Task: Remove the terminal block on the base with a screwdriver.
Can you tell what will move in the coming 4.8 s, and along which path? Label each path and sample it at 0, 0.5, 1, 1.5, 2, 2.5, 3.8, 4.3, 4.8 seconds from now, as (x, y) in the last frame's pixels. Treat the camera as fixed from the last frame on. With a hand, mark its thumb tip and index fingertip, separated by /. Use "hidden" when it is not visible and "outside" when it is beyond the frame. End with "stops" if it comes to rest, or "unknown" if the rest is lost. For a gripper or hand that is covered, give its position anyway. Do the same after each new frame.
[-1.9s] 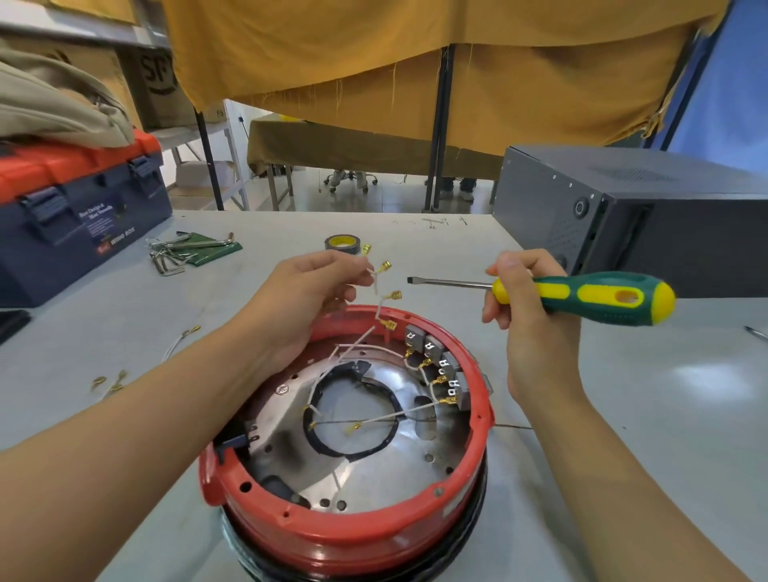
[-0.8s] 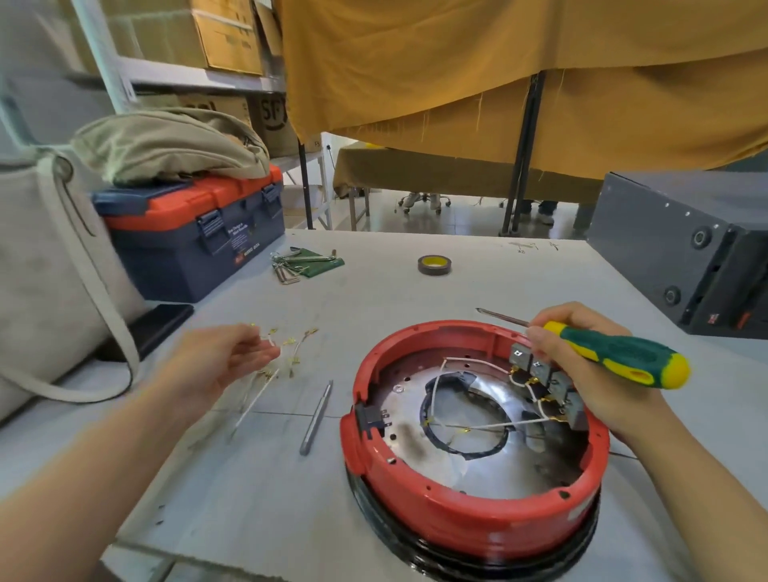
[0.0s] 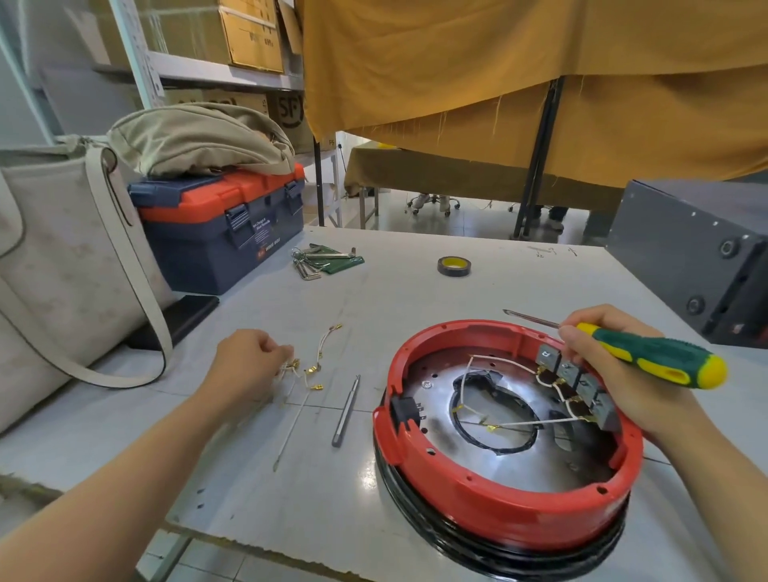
green and yellow screwdriver: (624, 347) (618, 344) (658, 330) (742, 319) (754, 354) (727, 371) (754, 345) (747, 337) (755, 346)
round red and black appliance base: (504, 444) (494, 439) (485, 439) (502, 428) (501, 432) stops
white wire bundle with brass connectors: (298, 384) (285, 372) stops
white jumper wire with brass terminals: (556, 390) (550, 386) (539, 382) (523, 360) (526, 366) stops
left hand: (289, 343)/(277, 363) (491, 372)/(488, 312) (491, 374)/(475, 313) (523, 360)/(485, 311) (548, 379)/(553, 313) stops
right hand: (555, 327)/(553, 334) (558, 323)/(557, 329) (587, 310)/(594, 317) (652, 297)/(674, 326) (661, 330)/(666, 353) (633, 339)/(643, 365) (668, 323)/(672, 358) (662, 328)/(680, 363) (673, 321)/(678, 359)

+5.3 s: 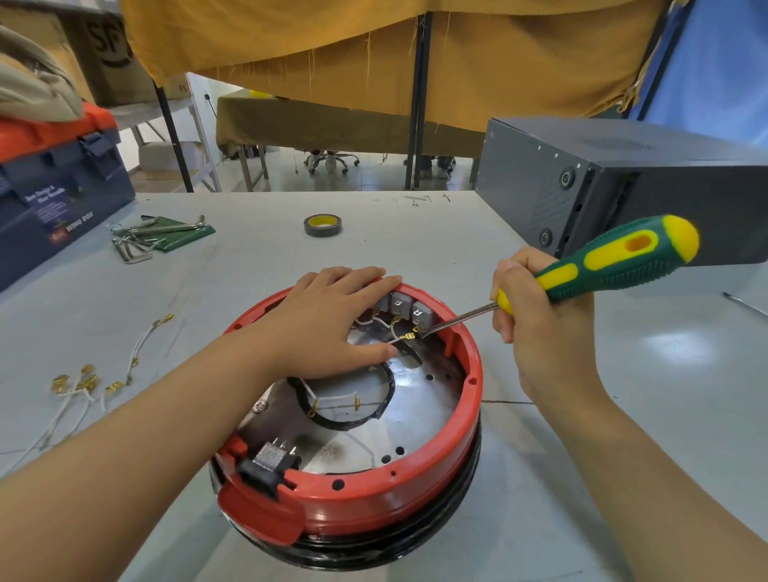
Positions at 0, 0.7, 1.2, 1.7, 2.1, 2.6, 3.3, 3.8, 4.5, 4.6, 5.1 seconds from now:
green and yellow screwdriver: (576, 274) (594, 273) (529, 257) (528, 288) (557, 260) (530, 295) (525, 273) (496, 302) (543, 268) (555, 272) (530, 286)
left hand: (400, 344)/(405, 269) (401, 359)/(411, 277) stops
right hand: (496, 266)/(507, 303) (506, 254)/(513, 297) (455, 249)/(476, 292) (444, 275)/(460, 308) (479, 260)/(488, 291) (436, 288)/(458, 312) (446, 265)/(466, 298) (415, 282)/(443, 312) (465, 263)/(481, 302) (471, 262)/(485, 303) (441, 278)/(462, 311)

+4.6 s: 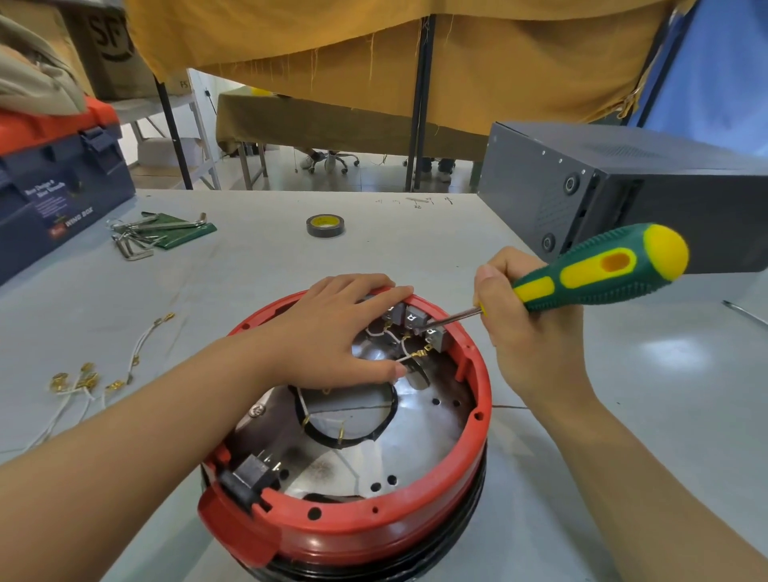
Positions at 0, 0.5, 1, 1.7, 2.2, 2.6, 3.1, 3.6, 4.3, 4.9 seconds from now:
green and yellow screwdriver: (566, 278) (541, 293) (560, 269) (556, 276) (543, 295) (538, 280) (551, 264) (549, 274) (534, 225) (527, 232)
right hand: (482, 267)/(495, 308) (452, 282)/(471, 315) (479, 269)/(495, 298) (482, 272)/(487, 303) (456, 278)/(479, 314) (458, 272)/(476, 306) (485, 261)/(494, 299) (469, 266)/(483, 301) (464, 251)/(480, 273) (455, 247)/(472, 278)

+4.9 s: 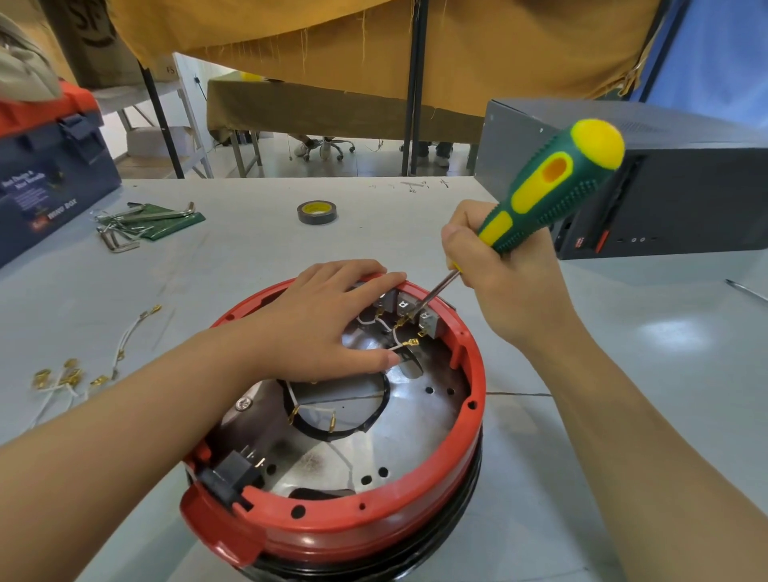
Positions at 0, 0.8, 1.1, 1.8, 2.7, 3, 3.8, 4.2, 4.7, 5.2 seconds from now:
green and yellow screwdriver: (522, 210) (512, 220) (557, 209) (518, 237) (540, 216) (538, 221) (544, 219) (541, 214) (541, 224) (551, 218)
left hand: (399, 353)/(409, 270) (402, 354)/(409, 268) (399, 353)/(410, 267) (400, 354)/(409, 269) (399, 354)/(409, 267) (399, 343)/(403, 272) (378, 329)/(401, 321) (382, 327)/(400, 320) (387, 335)/(402, 321) (389, 331)/(400, 320)
right hand: (445, 228)/(464, 261) (444, 244)/(464, 277) (478, 224)/(490, 261) (443, 238)/(469, 283) (467, 234)/(487, 269) (465, 232)/(483, 268) (467, 231)/(488, 268) (470, 237)/(494, 268) (462, 232)/(477, 270) (466, 235)/(488, 263)

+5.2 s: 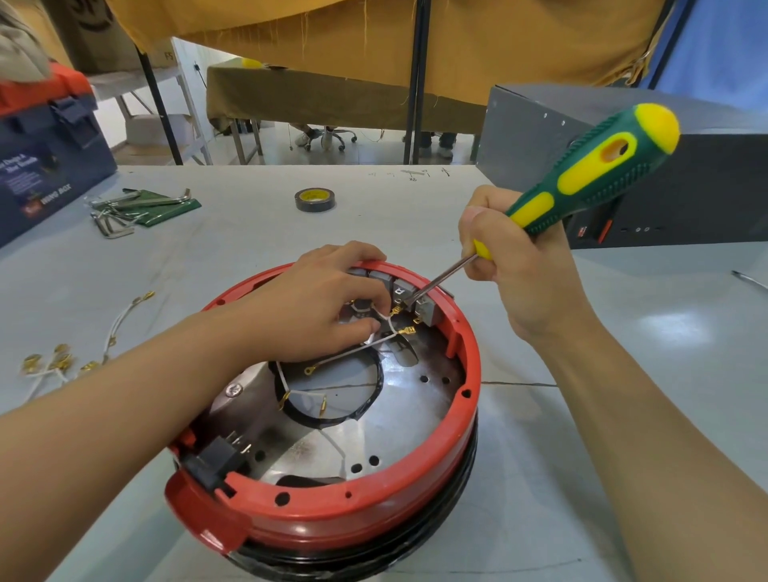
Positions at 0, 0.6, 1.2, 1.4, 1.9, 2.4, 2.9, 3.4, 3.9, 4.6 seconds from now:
green and yellow screwdriver: (552, 199) (532, 198) (585, 186) (581, 192) (557, 189) (536, 214) (515, 228) (545, 194) (555, 188) (557, 191)
round red and black appliance base: (329, 416) (333, 415) (329, 414) (326, 415) (337, 423) stops
white jumper wire with brass terminals: (388, 319) (383, 322) (384, 320) (381, 321) (397, 329) (402, 329) (399, 327) stops
left hand: (384, 318)/(396, 307) (381, 311)/(391, 309) (364, 283)/(370, 259) (370, 303)/(373, 246) (390, 335)/(404, 255) (391, 329)/(406, 256) (377, 321)/(387, 320) (387, 326)/(400, 322) stops
right hand: (464, 218)/(486, 247) (458, 222)/(476, 254) (488, 202)/(501, 237) (482, 199)/(494, 236) (469, 205)/(485, 235) (447, 224)/(464, 254) (420, 239)/(452, 271) (468, 209)/(492, 248) (476, 217)/(494, 248) (477, 214)/(493, 248)

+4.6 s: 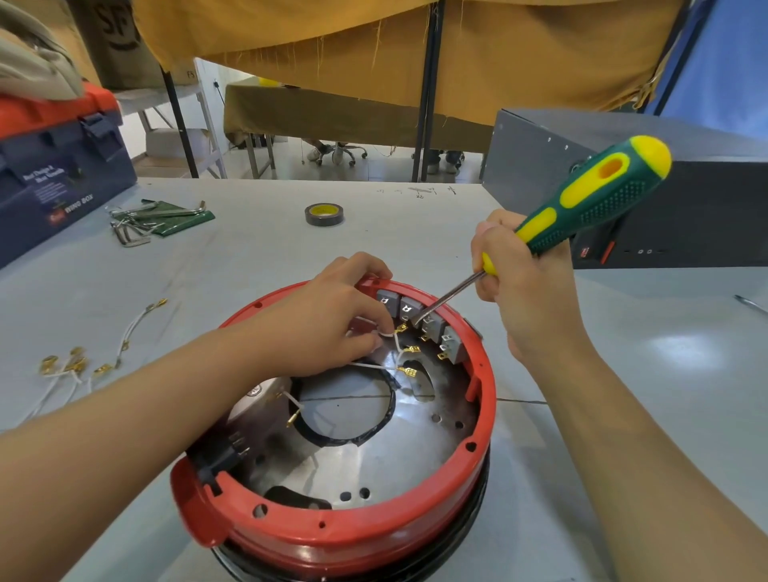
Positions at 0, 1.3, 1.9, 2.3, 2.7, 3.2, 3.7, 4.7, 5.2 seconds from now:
green and yellow screwdriver: (553, 216) (533, 237) (524, 247) (540, 228) (544, 222) (537, 244) (542, 227) (551, 244) (550, 226)
left hand: (386, 337)/(400, 334) (382, 338)/(396, 269) (374, 326)/(393, 302) (384, 325)/(404, 319) stops
right hand: (477, 235)/(492, 267) (454, 234)/(466, 277) (442, 253)/(466, 284) (461, 236)/(476, 272) (474, 235)/(488, 268) (450, 251)/(472, 283) (459, 247)/(476, 278) (459, 258)/(471, 293) (462, 247)/(476, 284)

